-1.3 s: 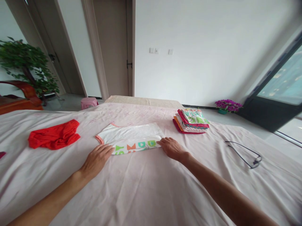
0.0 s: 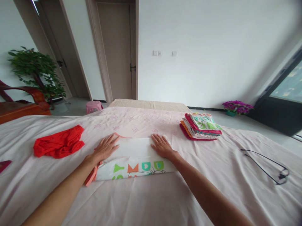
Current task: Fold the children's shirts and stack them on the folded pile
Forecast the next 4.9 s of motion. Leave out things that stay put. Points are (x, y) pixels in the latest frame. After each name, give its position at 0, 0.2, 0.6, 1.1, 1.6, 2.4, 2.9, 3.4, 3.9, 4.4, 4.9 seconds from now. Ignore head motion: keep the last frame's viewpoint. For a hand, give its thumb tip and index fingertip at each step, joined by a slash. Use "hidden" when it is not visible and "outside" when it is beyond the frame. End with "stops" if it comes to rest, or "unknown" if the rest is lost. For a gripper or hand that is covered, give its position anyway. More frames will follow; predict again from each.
white printed child's shirt with orange trim: (133, 158) (133, 158) (134, 158) (134, 158) (134, 158) (134, 159) (134, 162) (134, 162) (134, 162) (134, 162) (140, 162)
left hand: (118, 146)/(119, 137) (111, 141)/(111, 135) (111, 136)/(109, 136) (113, 136)/(109, 137) (114, 140)/(114, 140) (113, 145)/(114, 142) (108, 153)/(111, 151) (109, 155)/(113, 154) (101, 154)/(109, 154) (112, 153)/(116, 154) (137, 153)/(141, 149)
right hand: (152, 145)/(152, 136) (156, 144)/(156, 135) (155, 143)/(155, 135) (155, 143)/(155, 135) (155, 143)/(155, 136) (161, 138)/(160, 137) (169, 146)/(164, 146) (171, 152)/(165, 151) (175, 150)/(167, 151) (173, 151)/(166, 152) (150, 154)/(147, 144)

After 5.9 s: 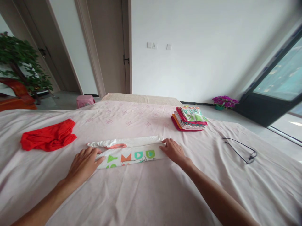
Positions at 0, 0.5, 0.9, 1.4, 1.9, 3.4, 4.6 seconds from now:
left hand: (102, 157)/(100, 154) (102, 157)/(100, 158) (104, 156)/(103, 158) (102, 158)/(100, 161) (110, 151)/(109, 151) (125, 152)/(126, 142) (119, 154)/(122, 145)
right hand: (162, 146)/(164, 143) (163, 147)/(164, 147) (164, 146)/(162, 141) (166, 149)/(163, 140) (163, 145)/(161, 140) (141, 148)/(143, 138) (161, 142)/(163, 142)

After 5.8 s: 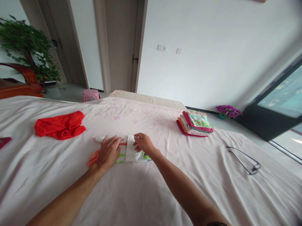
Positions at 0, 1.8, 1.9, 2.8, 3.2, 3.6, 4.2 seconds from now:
white printed child's shirt with orange trim: (128, 150) (155, 152) (151, 151) (138, 148) stops
left hand: (117, 146)/(124, 140) (156, 139)/(158, 138) (149, 135)/(153, 137) (132, 141)/(130, 133) (136, 145)/(138, 137) (133, 146)/(132, 136) (125, 135)/(122, 135)
right hand: (134, 139)/(133, 137) (161, 137)/(159, 130) (156, 137)/(156, 128) (143, 147)/(143, 137) (139, 145)/(141, 135) (144, 148)/(145, 138) (147, 141)/(146, 134)

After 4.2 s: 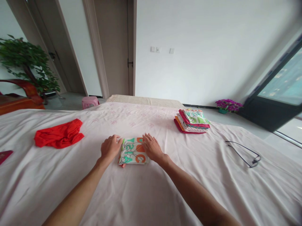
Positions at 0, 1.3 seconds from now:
right hand: (143, 142)/(142, 136) (134, 150)/(135, 149)

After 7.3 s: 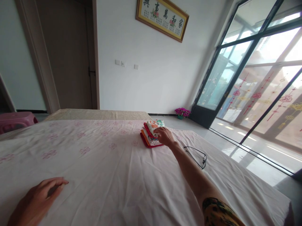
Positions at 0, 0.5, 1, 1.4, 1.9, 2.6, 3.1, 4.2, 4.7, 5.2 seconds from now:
red child's T-shirt: hidden outside outside outside outside (76, 189) (76, 189) (83, 187) (80, 189) (87, 195)
right hand: (159, 135)/(155, 133) (152, 125)/(153, 122) (140, 137)/(138, 132) (130, 164)/(128, 156) (129, 165)/(128, 157) (130, 165)/(129, 157) (131, 165)/(129, 159) (136, 151)/(137, 147) (125, 162)/(121, 161) (75, 203)/(86, 169)

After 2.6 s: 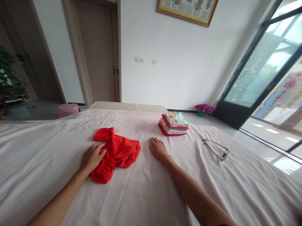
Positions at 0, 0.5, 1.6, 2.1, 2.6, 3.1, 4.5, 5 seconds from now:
red child's T-shirt: (116, 153) (116, 152) (121, 150) (120, 150) (128, 150) (140, 150) (124, 155) (125, 155)
left hand: (104, 150)/(105, 145) (108, 150)/(108, 144) (98, 144)/(96, 143) (95, 146)/(96, 141) (114, 144)/(121, 140) (117, 144)/(121, 139) (93, 121)/(88, 122) (103, 127)/(105, 126)
right hand: (151, 145)/(149, 140) (151, 145)/(150, 141) (156, 135)/(156, 133) (148, 141)/(144, 141) (121, 154)/(123, 138) (140, 134)/(136, 132) (145, 117)/(151, 123) (145, 121)/(146, 125)

